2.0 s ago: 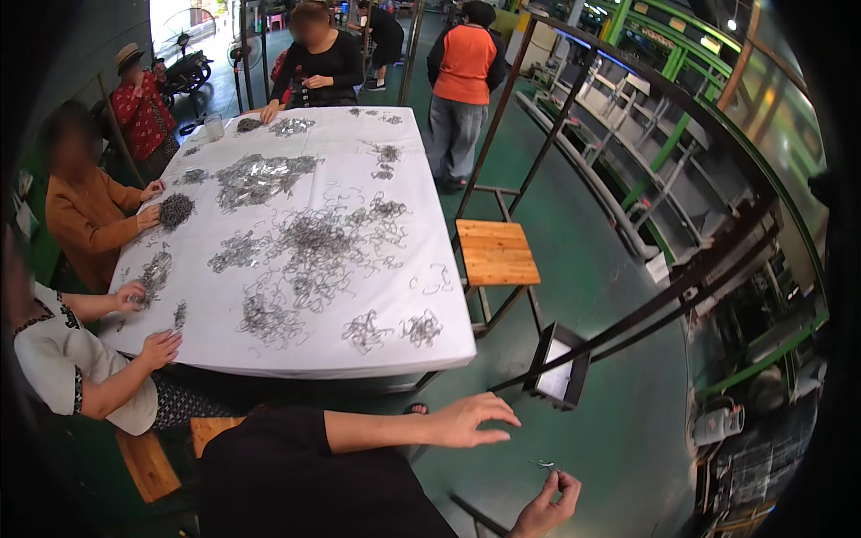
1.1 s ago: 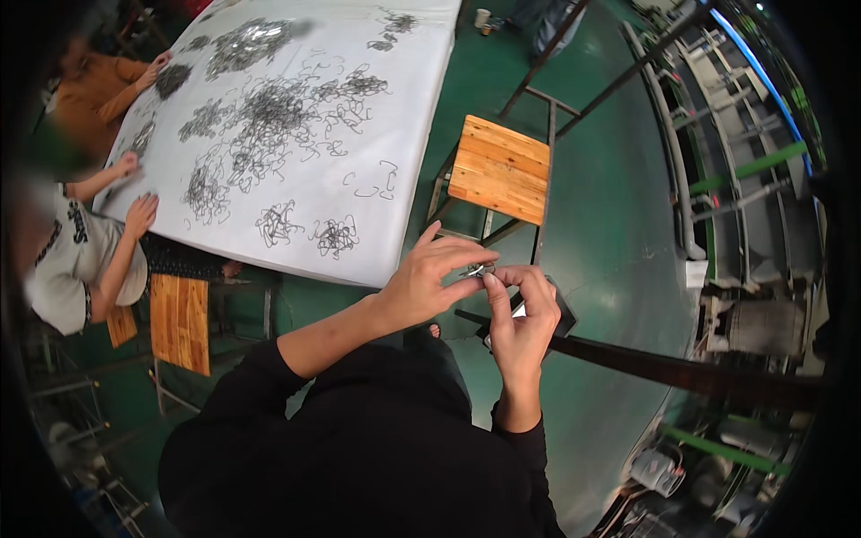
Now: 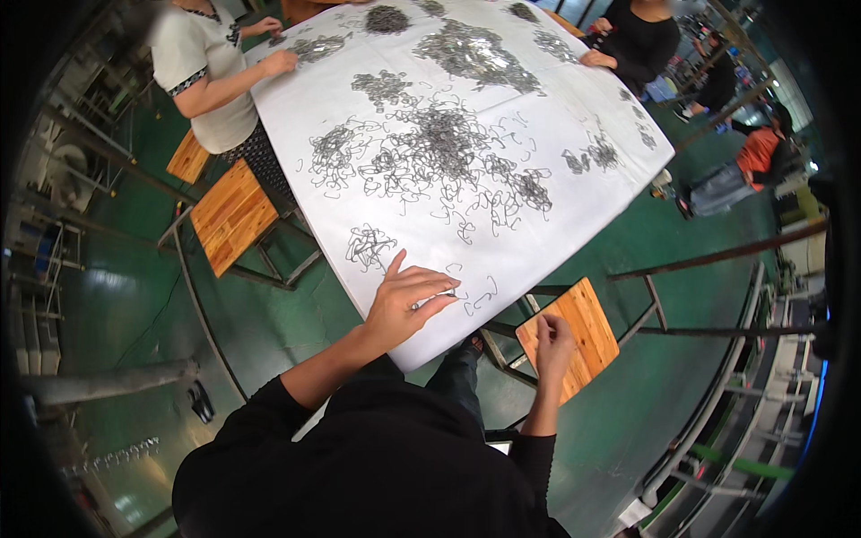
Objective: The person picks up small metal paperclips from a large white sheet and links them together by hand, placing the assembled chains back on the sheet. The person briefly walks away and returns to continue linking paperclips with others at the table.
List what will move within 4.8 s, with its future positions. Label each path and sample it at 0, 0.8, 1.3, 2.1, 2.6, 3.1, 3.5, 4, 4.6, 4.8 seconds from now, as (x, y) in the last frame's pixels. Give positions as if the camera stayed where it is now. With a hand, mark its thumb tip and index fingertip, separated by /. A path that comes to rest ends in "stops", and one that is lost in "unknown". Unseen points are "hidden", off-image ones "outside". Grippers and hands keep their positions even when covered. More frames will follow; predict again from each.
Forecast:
linked chain of metal clips: (441, 293) (508, 258) (525, 269) (459, 224) (470, 180) (485, 160) (508, 151) (545, 138) (537, 128) (535, 125)
wooden stool with metal legs: (574, 336) (552, 341) (561, 355) (602, 325) stops
left hand: (448, 303)/(454, 288) (511, 265)/(510, 253) (524, 273)/(522, 259) (467, 229)/(464, 209) (478, 180)/(466, 163) (491, 162)/(481, 151) (509, 163)/(502, 147) (587, 96)/(638, 67) (550, 95)/(552, 77) (445, 139)/(437, 132)
right hand: (540, 321)/(543, 320) (574, 366)/(569, 372) (591, 380)/(582, 388) (599, 216)/(604, 202) (421, 108)/(410, 105) (491, 130)/(481, 120) (512, 150)/(510, 142) (547, 146)/(546, 140) (541, 130)/(539, 128) (539, 125)/(539, 124)

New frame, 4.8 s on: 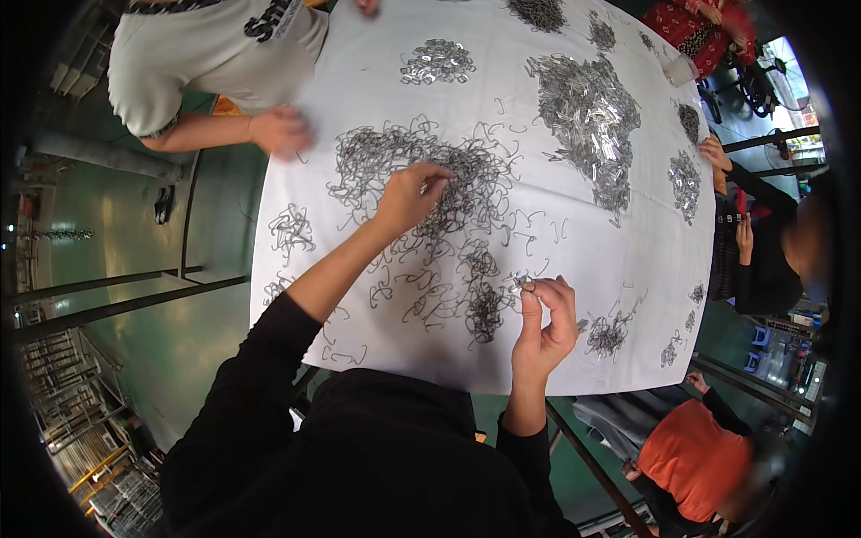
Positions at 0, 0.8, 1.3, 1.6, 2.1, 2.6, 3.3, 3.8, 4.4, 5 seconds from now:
linked chain of metal clips: (522, 284) (535, 260) (509, 252) (496, 248) (494, 220) (383, 153) (355, 160) (382, 219) (485, 390) (431, 465)
small flat metal buckle: hidden hidden hidden (493, 184) (504, 197) hidden hidden hidden hidden hidden
left hand: (445, 189)/(448, 173) (446, 101)/(447, 95) (461, 84)/(459, 83) (487, 190)/(493, 181) (489, 205)/(501, 189) (374, 165)/(379, 147) (345, 169)/(347, 152) (358, 214)/(361, 202) (465, 377)/(478, 377) (411, 464)/(424, 469)
right hand: (526, 290)/(528, 288) (538, 267)/(542, 267) (512, 262)/(518, 259) (503, 251)/(509, 250) (493, 227)/(499, 226) (454, 108)/(476, 83) (400, 102)/(428, 49) (507, 243)/(548, 218) (475, 387)/(480, 379) (422, 402)/(425, 399)

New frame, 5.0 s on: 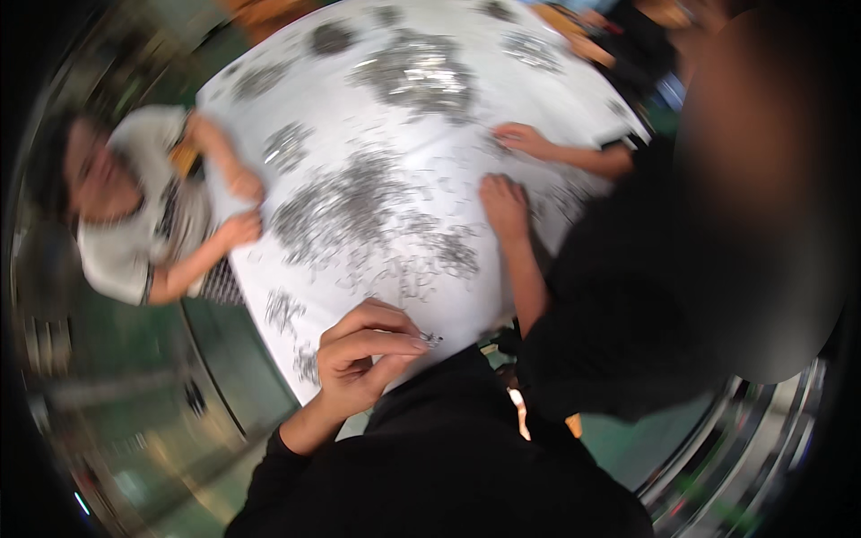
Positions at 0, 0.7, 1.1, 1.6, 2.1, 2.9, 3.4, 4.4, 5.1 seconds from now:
linked chain of metal clips: (429, 339) (232, 396) (225, 398) (248, 482) outside outside outside (746, 462) (788, 306)
left hand: (417, 352)/(422, 343) (248, 391)/(243, 386) (222, 400)/(218, 399) (244, 475)/(243, 482) outside outside outside (746, 459)/(750, 458) (787, 307)/(788, 305)
right hand: (495, 380)/(497, 377) (463, 385)/(466, 382) (413, 401)/(413, 404) (340, 449)/(345, 444) (318, 490)/(319, 487) unknown

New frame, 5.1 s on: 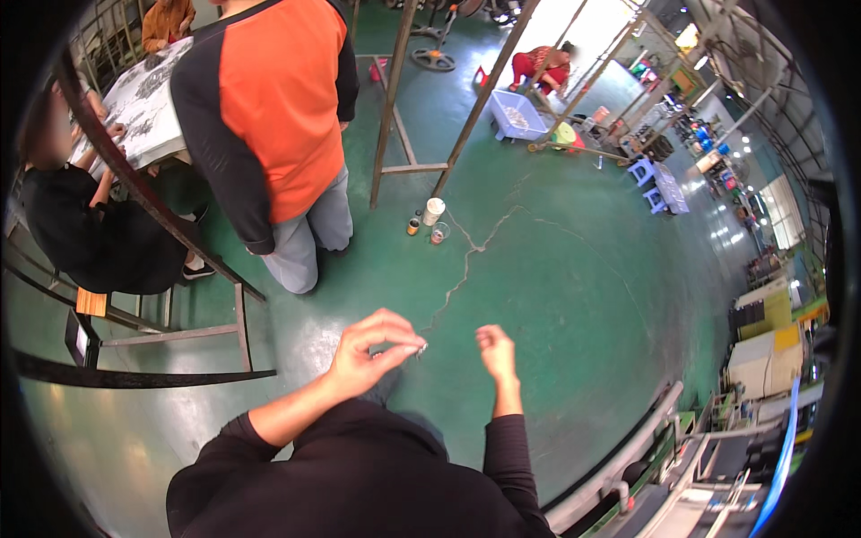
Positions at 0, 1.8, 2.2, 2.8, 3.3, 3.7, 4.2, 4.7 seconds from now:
linked chain of metal clips: (421, 348) hidden hidden hidden (214, 61) (189, 57) (181, 56) (178, 59)
left hand: (412, 350)/(418, 343) (368, 56)/(368, 48) (353, 49)/(351, 42) (304, 67)/(300, 60) (216, 64)/(212, 59) (188, 60)/(187, 56) (182, 58)/(180, 54) (179, 60)/(177, 58)
right hand: (483, 334)/(481, 331) (319, 89)/(318, 93) (307, 122)/(307, 125) (306, 143)/(308, 146) (254, 103)/(254, 106) (209, 77)/(207, 79) (203, 64)/(203, 64) (229, 46)/(229, 41)

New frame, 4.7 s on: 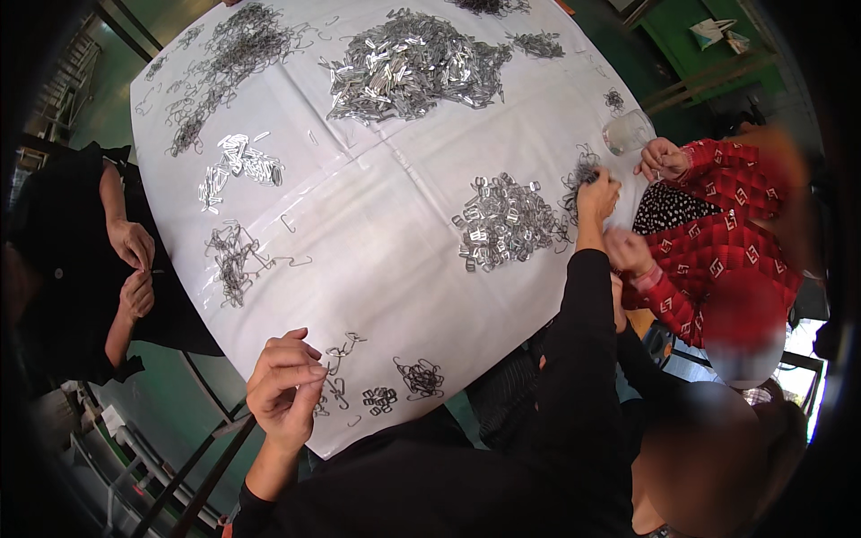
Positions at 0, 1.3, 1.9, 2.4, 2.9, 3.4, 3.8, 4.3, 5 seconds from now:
linked chain of metal clips: (327, 373) (331, 396) (315, 439) (320, 462) (286, 466) (269, 465) (282, 453) (300, 411) (353, 399)
tangled bunch of wire hooks: (584, 176) (602, 117) (585, 101) (421, 187) (368, 290) (380, 294) (370, 278) (370, 238) (370, 238)
left hand: (326, 375)/(321, 374) (325, 401)/(320, 400) (315, 442)/(309, 445) (320, 467)/(315, 470) (282, 466)/(277, 471) (270, 468)/(263, 469) (280, 456)/(274, 458) (294, 415)/(291, 412) (346, 403)/(342, 396)
right hand: (585, 182)/(597, 170) (609, 114)/(623, 113) (598, 98)/(613, 91) (449, 181)/(458, 154) (339, 277)/(338, 250) (306, 269)/(316, 236) (373, 278)/(376, 251) (331, 273)/(331, 269) (359, 405)/(369, 401)

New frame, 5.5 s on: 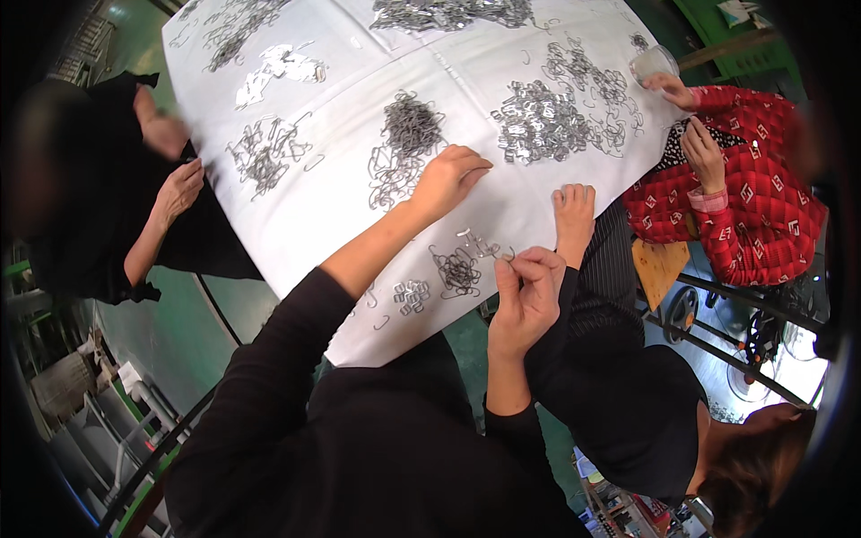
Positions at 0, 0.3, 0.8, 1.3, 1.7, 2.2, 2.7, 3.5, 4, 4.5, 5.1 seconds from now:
linked chain of metal clips: (482, 246) (505, 262) (425, 241) (400, 233) (372, 218) (403, 238) (481, 235) (442, 219) (367, 230) (384, 223) (515, 246)
single wire hook: (506, 253) (517, 265) (432, 243) (405, 236) hidden hidden hidden hidden hidden hidden hidden
small flat metal buckle: hidden hidden (411, 240) (391, 232) hidden hidden hidden hidden hidden hidden hidden
single wire hook: hidden hidden hidden hidden (426, 194) (426, 233) (508, 241) (452, 226) hidden hidden hidden
small flat metal buckle: hidden hidden hidden hidden hidden hidden hidden (449, 202) (373, 214) (386, 218) (538, 250)
single wire hook: hidden hidden hidden hidden hidden hidden hidden hidden (432, 179) (445, 220) (559, 254)
left hand: (482, 177)/(487, 164) (506, 149)/(505, 146) (411, 219)/(441, 199) (383, 229)/(409, 206) (358, 222)/(366, 210) (391, 244)/(397, 229) (467, 134)/(472, 126) (441, 201)/(452, 190) (359, 225)/(373, 205) (369, 232)/(379, 213) (480, 152)/(485, 143)
right hand: (492, 262)/(505, 261) (504, 274)/(516, 273) (430, 249)/(440, 247) (405, 242)/(414, 235) (427, 198)/(434, 196) (427, 241)/(443, 232) (500, 253)/(522, 259) (449, 236)/(467, 239) (441, 183)/(447, 174) (448, 226)/(451, 222) (549, 263)/(559, 259)

